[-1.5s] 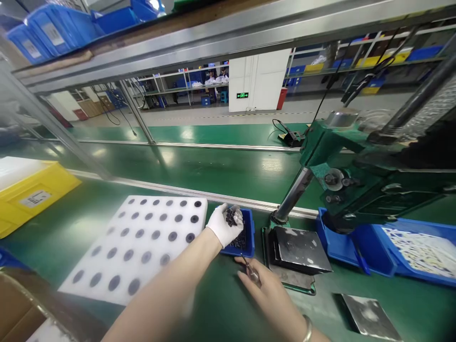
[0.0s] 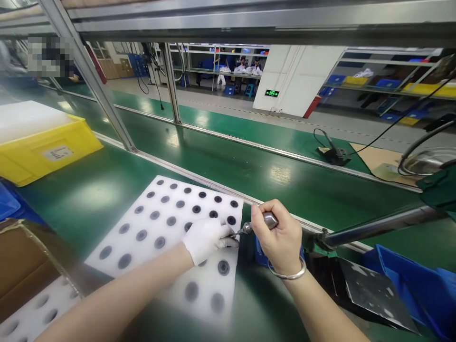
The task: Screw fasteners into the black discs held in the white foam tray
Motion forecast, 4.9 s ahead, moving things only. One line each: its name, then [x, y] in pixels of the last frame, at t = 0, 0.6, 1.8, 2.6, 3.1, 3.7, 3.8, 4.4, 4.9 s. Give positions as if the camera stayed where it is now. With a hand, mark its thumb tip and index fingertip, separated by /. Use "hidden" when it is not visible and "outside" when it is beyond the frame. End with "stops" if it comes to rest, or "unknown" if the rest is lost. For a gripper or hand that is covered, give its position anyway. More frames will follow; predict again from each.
metal screwdriver: [254, 226] [253, 220] [240, 189] [233, 193] [226, 196] [231, 202] [229, 198] [242, 195] [250, 206]
handful of small black fasteners: hidden hidden [201, 201] hidden hidden hidden hidden hidden [210, 219]
left hand: [237, 241]/[231, 239] [239, 236]/[233, 235] [209, 194]/[215, 194] unknown
right hand: [254, 209]/[261, 221] [249, 206]/[255, 217] [234, 187]/[236, 193] unknown

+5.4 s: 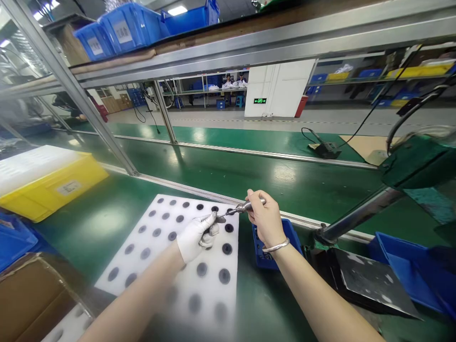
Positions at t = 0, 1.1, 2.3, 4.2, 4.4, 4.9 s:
metal screwdriver: [244, 207] [233, 212] [226, 216] [227, 235] [223, 245] [227, 227]
handful of small black fasteners: [209, 233] hidden [195, 228] hidden [190, 229] [198, 239]
right hand: [249, 191]/[250, 203] [228, 208]/[231, 212] [220, 214]/[226, 218] [221, 229]/[227, 235] [216, 238]/[223, 243] [222, 217]/[230, 225]

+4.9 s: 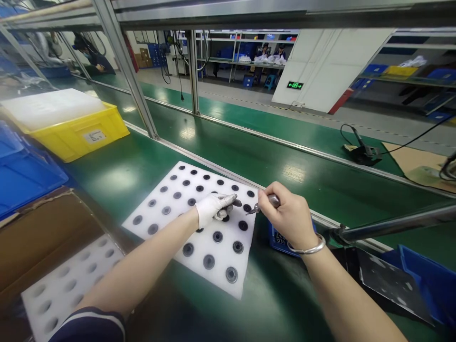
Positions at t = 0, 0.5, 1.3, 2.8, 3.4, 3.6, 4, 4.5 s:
metal screwdriver: [263, 205] [262, 202] [252, 237] [275, 217] [270, 222] [270, 224] [269, 232] [250, 273]
handful of small black fasteners: [224, 211] [233, 215] hidden [225, 216] hidden hidden hidden hidden
left hand: [236, 196]/[239, 206] [241, 196]/[246, 215] [242, 249]/[233, 249] [239, 208]/[242, 210] [249, 231]/[246, 227] [249, 231]/[244, 226] [254, 237]/[249, 232] [239, 284]/[237, 276]
right hand: [260, 195]/[266, 204] [267, 190]/[269, 201] [245, 228]/[251, 236] [279, 200]/[280, 212] [271, 208]/[276, 220] [271, 211]/[276, 223] [268, 218]/[274, 230] [239, 266]/[245, 275]

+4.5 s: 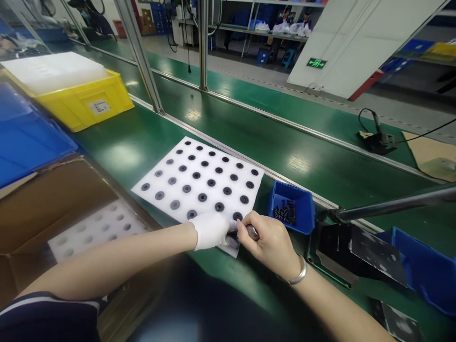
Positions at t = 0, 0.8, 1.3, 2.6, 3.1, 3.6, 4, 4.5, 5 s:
metal screwdriver: [250, 232] [241, 232] [258, 199] [264, 167] [303, 223] [317, 301] [349, 310] [323, 271] [298, 232]
handful of small black fasteners: hidden hidden hidden [233, 177] [225, 180] hidden hidden hidden [231, 208]
left hand: [237, 244]/[236, 238] [219, 217]/[221, 210] [225, 200]/[223, 203] [244, 175]/[239, 183] [229, 172]/[233, 179] [262, 251]/[263, 244] [285, 335]/[286, 322] [305, 283]/[293, 284] [240, 192]/[245, 200]
right hand: [240, 226]/[245, 233] [235, 222]/[243, 231] [260, 184]/[263, 197] [267, 153]/[271, 166] [308, 208]/[307, 221] [317, 288]/[322, 300] [361, 299]/[361, 314] unknown

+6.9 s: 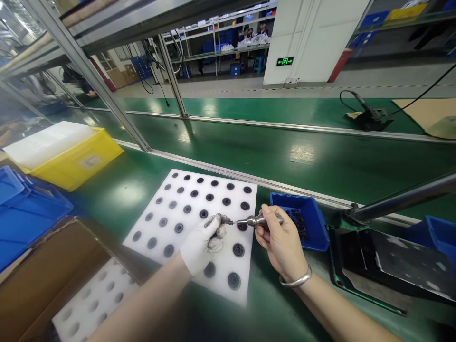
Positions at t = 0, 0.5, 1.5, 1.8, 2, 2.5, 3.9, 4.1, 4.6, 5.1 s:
metal screwdriver: [256, 220] [251, 222] [236, 171] [230, 169] [230, 170] [229, 172] hidden [227, 175] stops
handful of small black fasteners: [216, 234] [213, 233] hidden hidden hidden [203, 200] hidden [198, 205] stops
left hand: [221, 215]/[225, 224] [216, 211]/[220, 223] [228, 186]/[232, 187] [229, 186]/[230, 188] [227, 184]/[229, 186] [208, 189]/[212, 190] unknown
right hand: [263, 208]/[264, 220] [259, 211]/[259, 220] [229, 169]/[234, 172] [225, 168]/[229, 169] [225, 169]/[229, 170] [224, 171]/[227, 174] unknown

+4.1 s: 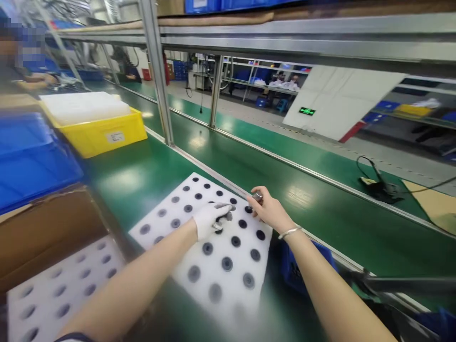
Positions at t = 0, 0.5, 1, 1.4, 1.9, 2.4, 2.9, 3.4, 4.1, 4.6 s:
metal screwdriver: [256, 199] [255, 200] [254, 199] [255, 199] [257, 196] [266, 200] [273, 210] [276, 212] [269, 218] [255, 211]
handful of small black fasteners: [220, 219] [221, 220] [221, 223] [222, 223] [225, 225] [228, 227] [231, 229] hidden hidden hidden
left hand: [232, 206]/[235, 207] [235, 210]/[237, 210] [236, 214]/[239, 210] [237, 214]/[239, 213] [239, 217]/[241, 214] [242, 220]/[242, 217] [242, 212]/[242, 222] [241, 215]/[234, 221] [245, 230]/[236, 232] [243, 226]/[240, 225]
right hand: [248, 197]/[251, 195] [245, 202]/[252, 199] [247, 204]/[251, 200] [247, 204]/[252, 200] [251, 203]/[254, 198] [257, 201]/[263, 198] [263, 211]/[269, 207] [267, 210]/[273, 208] [260, 220]/[264, 216] [247, 214]/[251, 207]

